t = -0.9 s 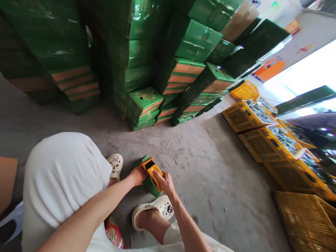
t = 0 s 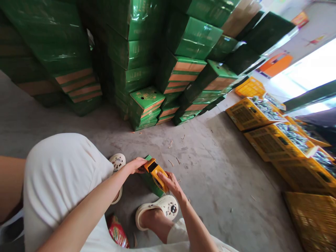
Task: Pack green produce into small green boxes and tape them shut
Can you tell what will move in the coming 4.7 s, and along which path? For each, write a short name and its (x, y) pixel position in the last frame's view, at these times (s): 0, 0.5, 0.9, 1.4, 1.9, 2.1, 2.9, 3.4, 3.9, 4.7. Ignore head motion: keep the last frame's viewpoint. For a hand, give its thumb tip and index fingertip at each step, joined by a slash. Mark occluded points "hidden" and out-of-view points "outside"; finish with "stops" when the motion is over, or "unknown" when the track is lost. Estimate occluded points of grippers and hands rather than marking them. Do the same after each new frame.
left hand: (152, 161)/(149, 164) (150, 162)/(148, 163) (141, 150)/(141, 152) (132, 145)/(134, 147) (135, 152)/(136, 153) (139, 156)/(140, 157) (139, 169)/(150, 154) (142, 174)/(153, 159) (142, 172)/(153, 160) (140, 176)/(151, 163)
right hand: (158, 173)/(158, 178) (157, 173)/(158, 179) (160, 174)/(165, 182) stops

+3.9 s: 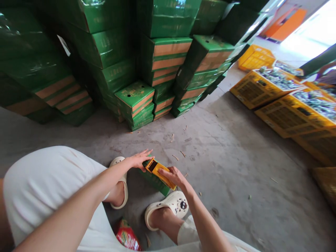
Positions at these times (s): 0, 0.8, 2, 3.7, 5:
small green cardboard box: (155, 178) (155, 179) (153, 175) (155, 177) (158, 164)
yellow tape dispenser: (160, 174) (160, 175) (168, 183) hidden (199, 184)
left hand: (143, 172)/(154, 158) (142, 177)/(152, 161) (141, 180)/(151, 162) (151, 186)/(163, 168) (165, 177)/(172, 160)
right hand: (159, 170)/(166, 178) (158, 172)/(167, 178) (164, 181)/(176, 187) unknown

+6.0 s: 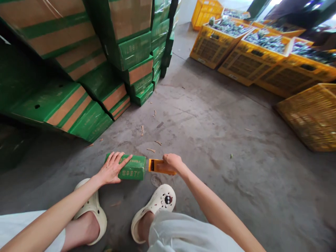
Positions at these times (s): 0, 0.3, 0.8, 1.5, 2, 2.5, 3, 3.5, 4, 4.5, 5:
small green cardboard box: (126, 167) (130, 160) (132, 165) (132, 165) (132, 165) (132, 165) (132, 165) (132, 165) (134, 163) (130, 162) (127, 163)
yellow tape dispenser: (164, 162) (161, 155) (151, 165) (142, 171) (147, 172) (157, 173) (156, 171) (156, 172) (157, 173) (154, 171) (158, 173)
left hand: (119, 177)/(130, 157) (133, 172)/(129, 151) (130, 154)/(136, 159) (127, 166)/(132, 163) (131, 160)/(129, 160) (122, 153)/(121, 155) (126, 152)/(124, 155) (124, 155)/(121, 148) (140, 181)/(131, 155) (132, 175)/(126, 153) (126, 169)/(119, 151)

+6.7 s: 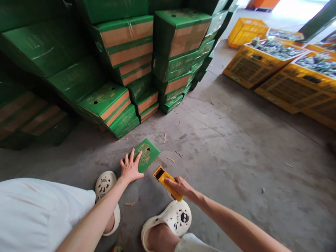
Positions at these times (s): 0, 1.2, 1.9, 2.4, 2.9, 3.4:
small green cardboard box: (144, 156) (141, 151) (154, 163) (151, 167) (146, 163) (145, 162)
yellow tape dispenser: (168, 183) hidden (169, 176) (187, 190) (187, 188) (170, 174)
left hand: (140, 174)/(140, 152) (143, 168)/(136, 147) (153, 183)/(151, 160) (151, 181)/(149, 158) (140, 168)/(137, 151) (138, 167)/(136, 150)

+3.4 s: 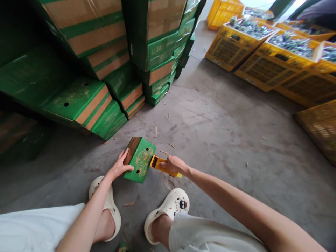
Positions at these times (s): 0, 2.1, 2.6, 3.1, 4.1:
small green cardboard box: (139, 160) (136, 161) (140, 158) (58, 94) (50, 78)
yellow tape dispenser: (165, 167) (159, 161) (168, 159) (157, 168) hidden
left hand: (132, 166)/(127, 149) (135, 154)/(132, 148) (141, 153)/(130, 136) (39, 71)/(17, 55) (56, 89)/(39, 74)
right hand: (160, 165)/(168, 167) (154, 159)/(158, 159) (162, 157)/(169, 162) (154, 167)/(162, 170) unknown

